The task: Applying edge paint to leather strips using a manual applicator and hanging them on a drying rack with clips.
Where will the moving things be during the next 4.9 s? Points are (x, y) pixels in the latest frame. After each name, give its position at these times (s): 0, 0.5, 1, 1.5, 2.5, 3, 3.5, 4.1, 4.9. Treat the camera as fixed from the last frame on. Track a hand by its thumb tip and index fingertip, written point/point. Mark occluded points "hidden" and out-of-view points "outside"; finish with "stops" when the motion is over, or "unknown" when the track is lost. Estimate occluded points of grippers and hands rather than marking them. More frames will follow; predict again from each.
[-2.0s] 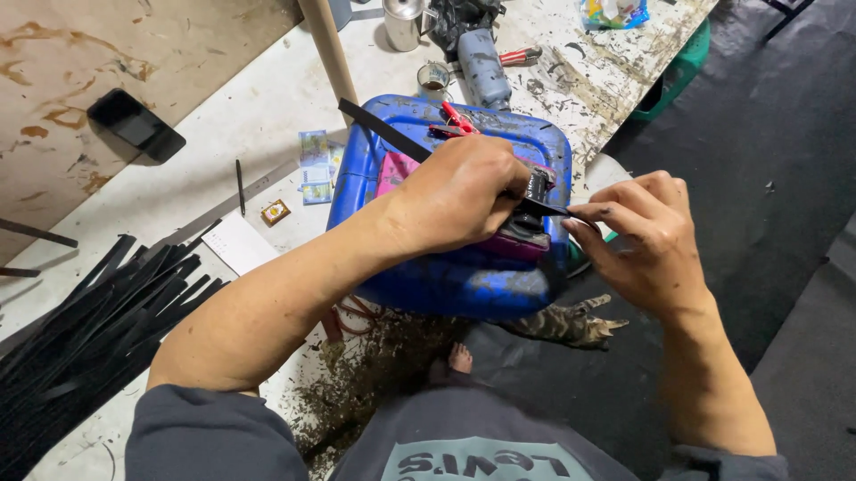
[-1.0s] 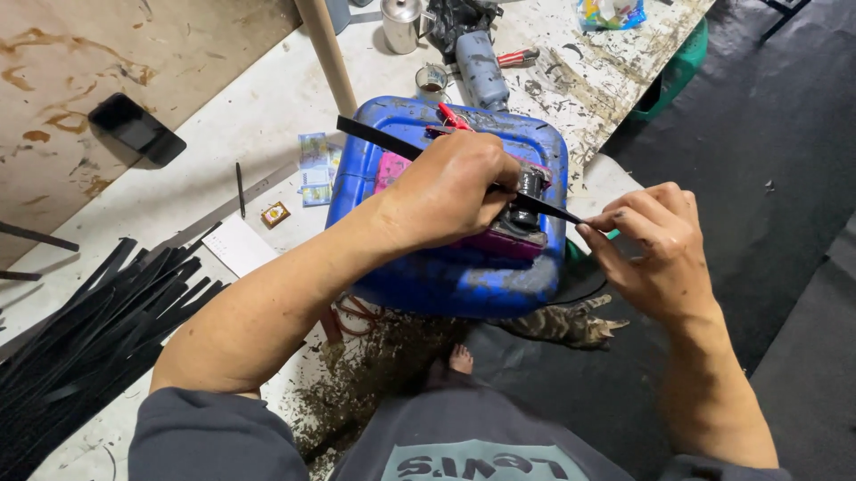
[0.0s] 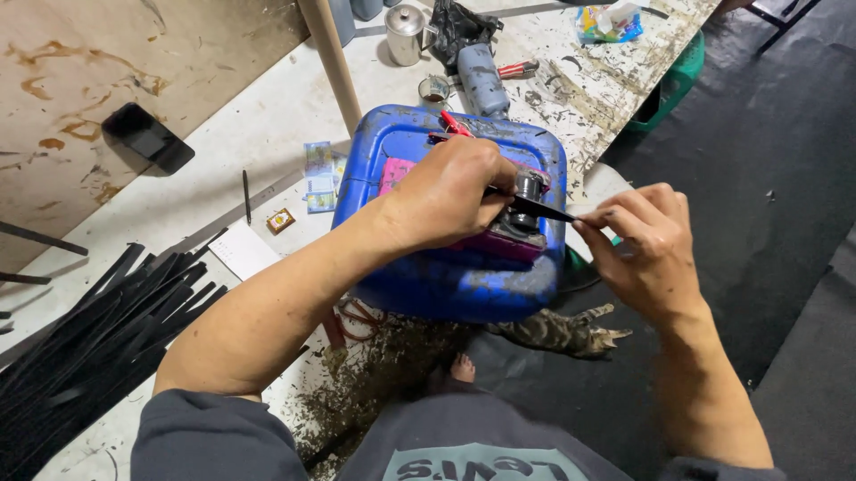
black leather strip: (548, 211) (545, 210) (544, 207) (568, 213) (615, 244) (619, 321) (603, 446) outside outside
left hand: (504, 198)/(507, 202) (505, 197)/(510, 202) (504, 199)/(508, 203) (499, 207)/(542, 201) (540, 222)/(541, 189) (593, 321)/(565, 349) outside/(589, 475) outside outside
right hand: (580, 217)/(588, 228) (575, 216)/(582, 225) (569, 209)/(576, 221) (591, 220)/(608, 230) (634, 254)/(649, 266) (629, 326)/(635, 330) (604, 436)/(617, 426) outside outside

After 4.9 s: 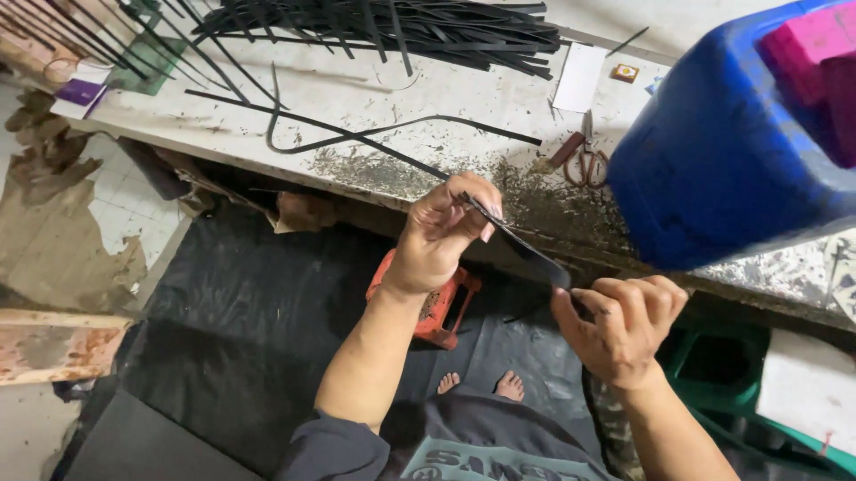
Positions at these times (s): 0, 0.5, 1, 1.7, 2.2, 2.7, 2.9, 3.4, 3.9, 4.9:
black leather strip: (542, 263) (520, 266) (507, 266) (523, 197) (535, 189) (542, 167) (565, 179) (626, 206) (774, 243) outside
left hand: (492, 214)/(495, 214) (512, 182)/(521, 189) (526, 173)/(532, 175) (475, 47)/(478, 37) (453, 9)/outside (521, 24)/(528, 7) (564, 69)/(581, 53) (681, 123)/(690, 115) (761, 176)/(759, 183) outside/(851, 242)
right hand: (562, 287)/(577, 296) (555, 310)/(568, 312) (574, 297)/(578, 302) (529, 235)/(523, 250) (545, 224)/(540, 229) (552, 220)/(548, 231) (563, 224)/(570, 235) (599, 236)/(592, 243) outside outside

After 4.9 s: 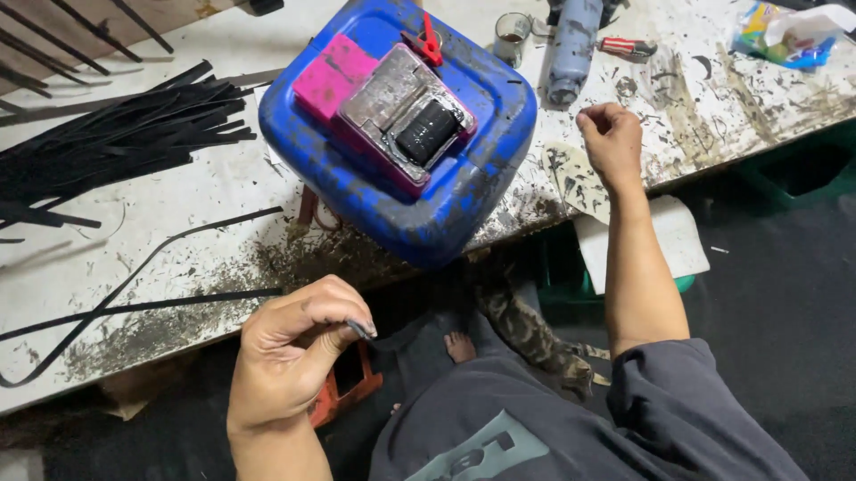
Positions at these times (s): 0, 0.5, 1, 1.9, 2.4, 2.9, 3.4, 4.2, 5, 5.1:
black leather strip: (391, 341) (426, 314) (373, 332) (352, 330) (327, 317) (313, 339) (305, 349) (308, 358) (412, 352) (415, 352)
thin metal applicator stick: hidden (557, 179) (573, 131) (467, 153) (394, 254) (334, 268) (317, 286) (412, 187) (579, 191) (574, 190)
left hand: (366, 322)/(371, 333) (386, 305)/(391, 315) (367, 304)/(371, 312) (328, 289)/(336, 291) (311, 276)/(315, 268) (295, 283)/(303, 272) (287, 290)/(291, 281) (289, 307)/(296, 299) (336, 358)/(339, 347) (340, 360)/(341, 348)
right hand: (580, 115)/(581, 119) (558, 199)/(569, 197) (576, 160)/(579, 160) (499, 172)/(496, 171) (454, 239)/(451, 235) (403, 233)/(394, 235) (383, 239)/(379, 246) (457, 169)/(457, 172) (586, 204)/(584, 202) (581, 211)/(578, 210)

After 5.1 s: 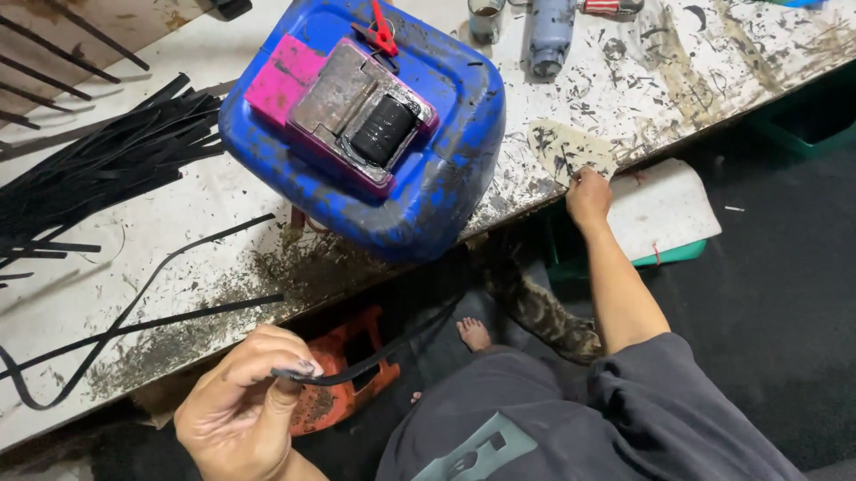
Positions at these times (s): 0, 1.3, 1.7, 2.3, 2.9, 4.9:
black leather strip: (381, 354) (276, 377) outside outside outside hidden
thin metal applicator stick: (567, 160) hidden (499, 205) (499, 205) hidden hidden
left hand: (298, 370)/(303, 358) (215, 377)/(213, 381) outside outside outside unknown
right hand: (577, 181)/(574, 180) (547, 141)/(553, 148) (333, 366)/(352, 326) (275, 376)/(284, 374) (131, 437)/(150, 441) unknown

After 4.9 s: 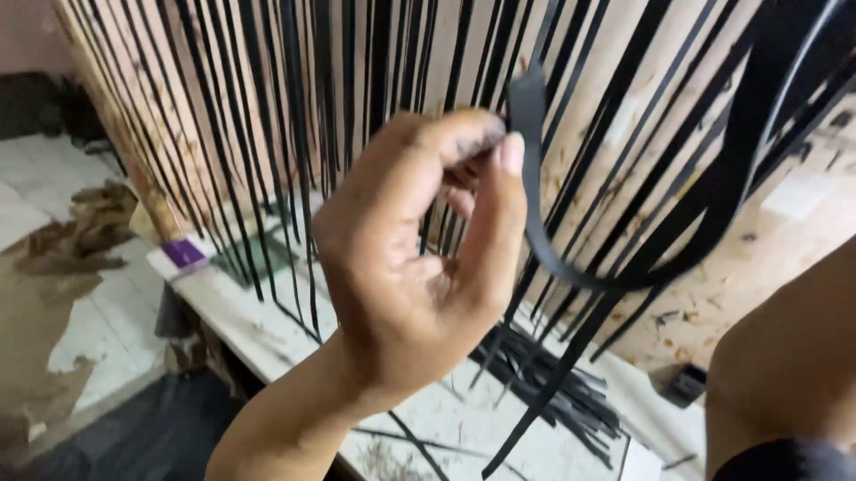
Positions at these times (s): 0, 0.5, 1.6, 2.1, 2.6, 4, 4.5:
black leather strip: (655, 274) outside outside outside outside outside outside

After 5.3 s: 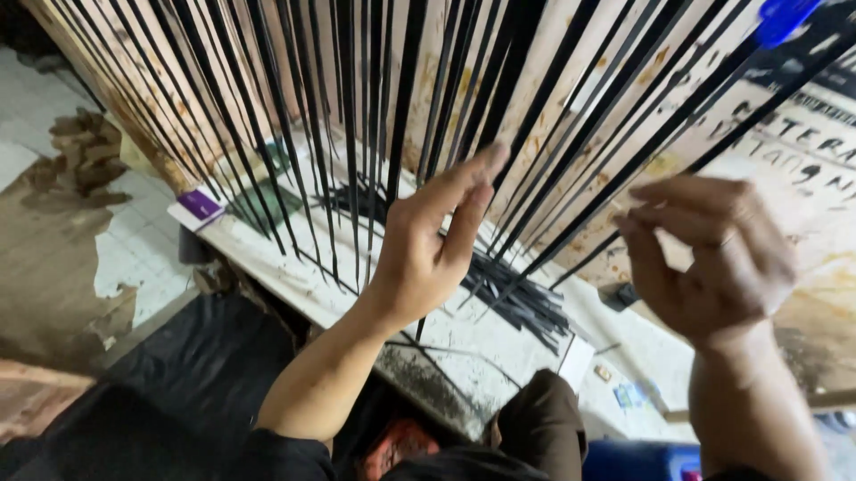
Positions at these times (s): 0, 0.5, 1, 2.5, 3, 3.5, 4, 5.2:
black leather strip: (408, 339) (408, 339) (408, 339) (465, 427) outside outside outside outside
left hand: (487, 196)/(496, 150) (499, 312)/(504, 309) (475, 366)/(473, 372) (499, 459)/(503, 449) outside outside outside outside
right hand: (634, 201)/(645, 224) (552, 296)/(563, 319) (508, 361)/(517, 383) (513, 434)/(516, 431) outside outside outside outside

